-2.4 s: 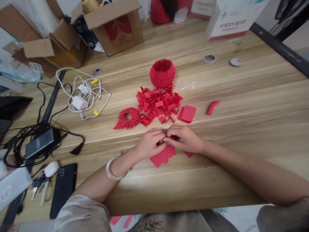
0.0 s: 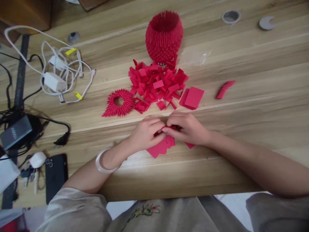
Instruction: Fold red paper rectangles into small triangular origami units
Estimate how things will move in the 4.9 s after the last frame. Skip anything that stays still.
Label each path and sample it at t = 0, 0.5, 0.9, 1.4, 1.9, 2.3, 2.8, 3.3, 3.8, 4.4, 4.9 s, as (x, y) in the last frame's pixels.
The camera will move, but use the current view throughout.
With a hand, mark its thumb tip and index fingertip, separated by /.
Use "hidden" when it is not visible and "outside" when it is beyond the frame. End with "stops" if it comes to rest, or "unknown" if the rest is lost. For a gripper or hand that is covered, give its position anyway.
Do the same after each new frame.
small folded red paper piece: (165, 128) (165, 128) (165, 128) (165, 128) (165, 128) (164, 128) (164, 127) (163, 124) (164, 123) (162, 126) (159, 125)
left hand: (166, 131)/(160, 135) (166, 131)/(160, 135) (166, 131)/(160, 135) (166, 131)/(160, 134) (165, 131)/(160, 135) (165, 131)/(159, 135) (166, 132)/(160, 136) (168, 135)/(164, 128) (162, 125)/(160, 122) (163, 130)/(160, 125) (161, 126)/(160, 130)
right hand: (164, 129)/(174, 133) (164, 129)/(175, 133) (164, 129)/(174, 133) (164, 129)/(174, 133) (164, 129)/(175, 133) (164, 129)/(174, 133) (163, 130)/(171, 134) (162, 130)/(171, 131) (167, 123)/(169, 129) (164, 126)/(167, 128) (164, 130)/(165, 130)

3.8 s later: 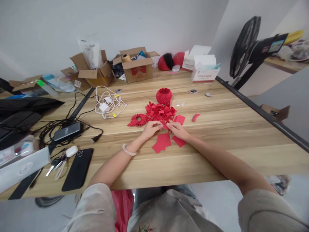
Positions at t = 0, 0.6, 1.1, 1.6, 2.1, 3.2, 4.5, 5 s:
right hand: (167, 124)/(168, 132) (165, 126)/(167, 132) (165, 128)/(166, 132) (163, 134)/(166, 136) (164, 133)/(165, 134) (164, 130)/(165, 133) stops

